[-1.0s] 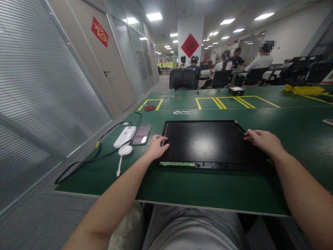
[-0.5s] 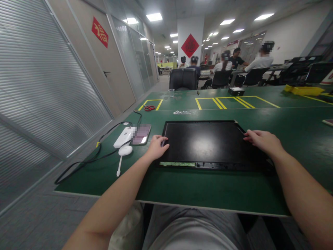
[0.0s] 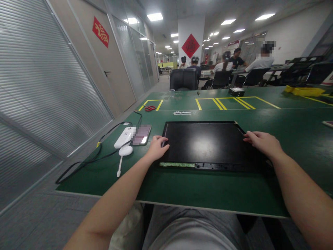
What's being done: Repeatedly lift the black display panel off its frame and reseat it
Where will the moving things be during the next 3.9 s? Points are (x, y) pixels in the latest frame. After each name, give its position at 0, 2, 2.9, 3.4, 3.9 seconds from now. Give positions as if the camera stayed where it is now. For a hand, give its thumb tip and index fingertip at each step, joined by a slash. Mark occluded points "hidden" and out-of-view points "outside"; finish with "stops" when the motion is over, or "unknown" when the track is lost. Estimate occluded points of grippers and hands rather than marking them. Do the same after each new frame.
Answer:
left hand: (167, 146)/(168, 141) (163, 140)/(167, 137) (168, 135)/(165, 133) (166, 137)/(166, 138) (173, 141)/(170, 138)

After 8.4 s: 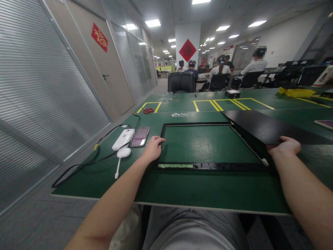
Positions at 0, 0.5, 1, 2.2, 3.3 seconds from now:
black display panel: hidden (266, 126) (256, 121) (206, 132) (201, 138)
left hand: (158, 146)/(165, 141) (158, 147)/(165, 141) (160, 141)/(162, 134) (156, 134)/(155, 131) (160, 135)/(157, 133)

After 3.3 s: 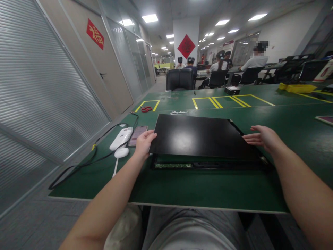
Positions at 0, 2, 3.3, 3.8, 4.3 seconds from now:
left hand: (158, 135)/(155, 132) (164, 139)/(160, 137) (161, 138)/(160, 136) (161, 143)/(161, 142) (161, 144)/(161, 143)

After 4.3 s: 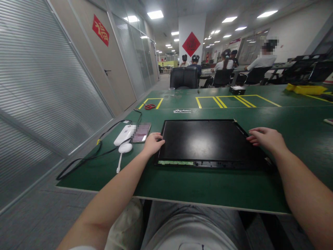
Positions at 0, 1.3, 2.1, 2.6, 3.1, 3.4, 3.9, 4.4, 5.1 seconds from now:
left hand: (164, 141)/(164, 140) (161, 141)/(161, 134) (161, 142)/(162, 135) (161, 141)/(162, 140) unknown

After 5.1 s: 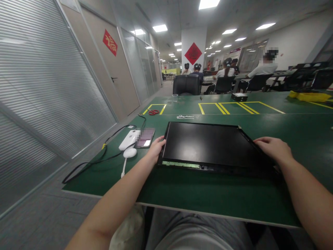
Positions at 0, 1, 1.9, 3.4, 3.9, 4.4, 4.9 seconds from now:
black display panel: (210, 144) (211, 143) (211, 142) (219, 132) (259, 124) (269, 126) (279, 128)
left hand: (168, 140)/(165, 136) (169, 139)/(170, 136) (175, 143)/(172, 136) (167, 134)/(170, 131) (170, 148)/(172, 142) (171, 150)/(173, 144) (171, 150)/(173, 145)
right hand: (256, 142)/(255, 143) (255, 142)/(254, 143) (254, 143)/(252, 143) (275, 132)/(271, 129) (288, 131)/(292, 128) unknown

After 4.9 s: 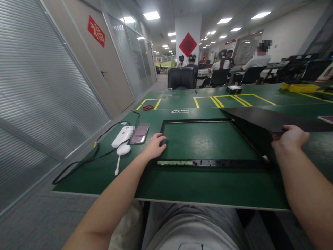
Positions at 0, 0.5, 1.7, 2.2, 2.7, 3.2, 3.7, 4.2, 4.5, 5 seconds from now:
black display panel: (271, 119) (269, 119) hidden (219, 121) (211, 125) (207, 115) (205, 125) (205, 126) stops
left hand: (165, 145)/(168, 140) (166, 146)/(168, 140) (165, 142)/(166, 137) (161, 130)/(161, 130) (162, 132)/(162, 128) (162, 132)/(158, 121) (167, 139)/(162, 127) (166, 137)/(162, 129) (164, 137)/(160, 129) (166, 139)/(159, 125)

